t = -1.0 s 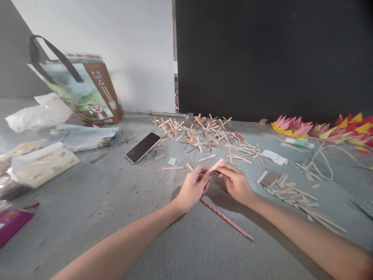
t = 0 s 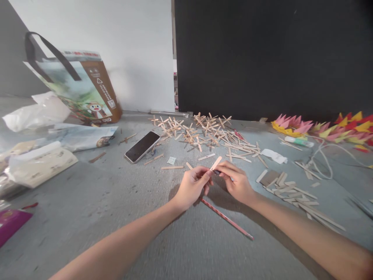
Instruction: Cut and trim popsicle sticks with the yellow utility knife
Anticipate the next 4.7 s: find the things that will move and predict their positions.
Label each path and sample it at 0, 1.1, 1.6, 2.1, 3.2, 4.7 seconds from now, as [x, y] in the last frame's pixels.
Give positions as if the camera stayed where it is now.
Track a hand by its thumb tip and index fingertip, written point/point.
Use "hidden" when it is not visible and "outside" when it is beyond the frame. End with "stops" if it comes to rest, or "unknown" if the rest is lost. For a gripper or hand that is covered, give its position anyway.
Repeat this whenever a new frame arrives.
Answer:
left hand: [212, 170]/[213, 176] [213, 172]/[214, 176] [213, 171]/[214, 177] [213, 171]/[214, 176] [212, 172]/[212, 184] [214, 174]/[212, 188]

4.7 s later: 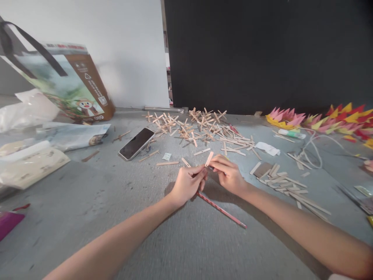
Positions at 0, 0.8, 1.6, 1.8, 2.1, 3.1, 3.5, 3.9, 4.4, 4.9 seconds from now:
right hand: [217, 167]/[205, 167] [217, 167]/[206, 169] [218, 167]/[207, 171] [218, 167]/[206, 167] [217, 168]/[207, 169] [218, 168]/[210, 173] [218, 168]/[210, 174] [218, 164]/[208, 163] [216, 166]/[206, 165] [216, 167]/[206, 167]

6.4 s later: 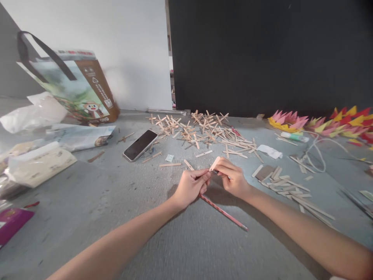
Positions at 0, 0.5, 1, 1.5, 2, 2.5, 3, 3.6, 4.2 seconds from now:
wooden popsicle stick: [214, 165] [213, 164] [212, 164] [207, 160] [198, 162] [200, 165] [205, 162] [208, 164] [210, 165]
left hand: [213, 173]/[212, 183] [213, 173]/[212, 181] [213, 173]/[212, 183] [208, 166]/[206, 177] [208, 167]/[203, 167] [205, 164]/[206, 175] [204, 164]/[206, 171] [207, 167]/[208, 174] [208, 168]/[209, 176]
right hand: [221, 171]/[212, 174] [221, 171]/[213, 175] [220, 170]/[211, 175] [219, 167]/[210, 165] [208, 180]/[209, 173] [218, 170]/[209, 168] [217, 175]/[212, 171] [216, 173]/[206, 166] [218, 171]/[207, 171]

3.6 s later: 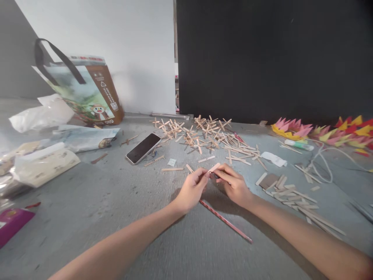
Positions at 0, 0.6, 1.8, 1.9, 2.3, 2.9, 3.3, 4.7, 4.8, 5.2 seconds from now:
right hand: [219, 179]/[209, 172] [222, 178]/[210, 177] [220, 177]/[211, 177] [220, 177]/[211, 175] [218, 179]/[210, 179] [216, 177]/[209, 174] [215, 177]/[215, 180] stops

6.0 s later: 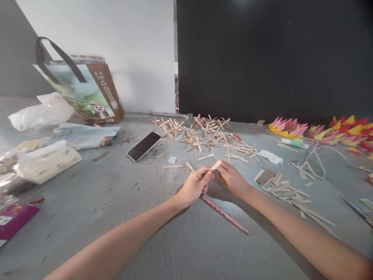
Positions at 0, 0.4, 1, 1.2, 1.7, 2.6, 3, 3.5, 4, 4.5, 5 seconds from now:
wooden popsicle stick: [214, 167] [214, 167] [214, 167] [213, 167] [213, 167] [214, 167] [209, 164] stops
yellow and black utility knife: [216, 173] [216, 173] [216, 173] [216, 173] [215, 173] [215, 173] [218, 168] [222, 169] [231, 197] stops
left hand: [212, 171]/[209, 180] [212, 170]/[210, 180] [212, 171]/[209, 180] [212, 171]/[211, 180] [213, 172]/[210, 181] [212, 171]/[211, 180] [210, 168]/[210, 175] [209, 168]/[206, 173] [205, 169]/[204, 172] stops
right hand: [213, 174]/[213, 177] [213, 174]/[213, 177] [212, 174]/[212, 177] [212, 174]/[213, 177] [211, 174]/[213, 178] [212, 174]/[213, 178] [219, 167]/[216, 170] [217, 172]/[215, 169] [210, 174]/[214, 182] [211, 172]/[213, 180] [212, 171]/[211, 179]

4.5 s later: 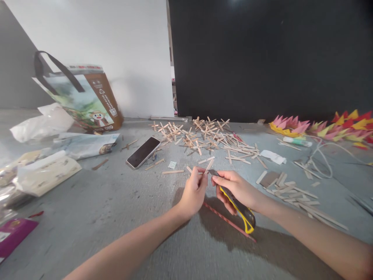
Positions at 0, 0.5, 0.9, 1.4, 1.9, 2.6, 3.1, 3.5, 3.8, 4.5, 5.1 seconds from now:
yellow and black utility knife: [235, 202] [236, 202] [235, 202] [230, 207] [226, 207] [235, 205] [235, 204] [235, 205] [236, 204] [239, 201] [225, 175]
right hand: [212, 177]/[215, 185] [213, 175]/[213, 183] [213, 177]/[213, 184] [210, 179]/[212, 187] [209, 181]/[207, 188] [212, 182]/[215, 188] [212, 181]/[215, 188] [212, 181]/[215, 188] [212, 182]/[216, 189] [215, 182]/[220, 191] [214, 177]/[213, 174]

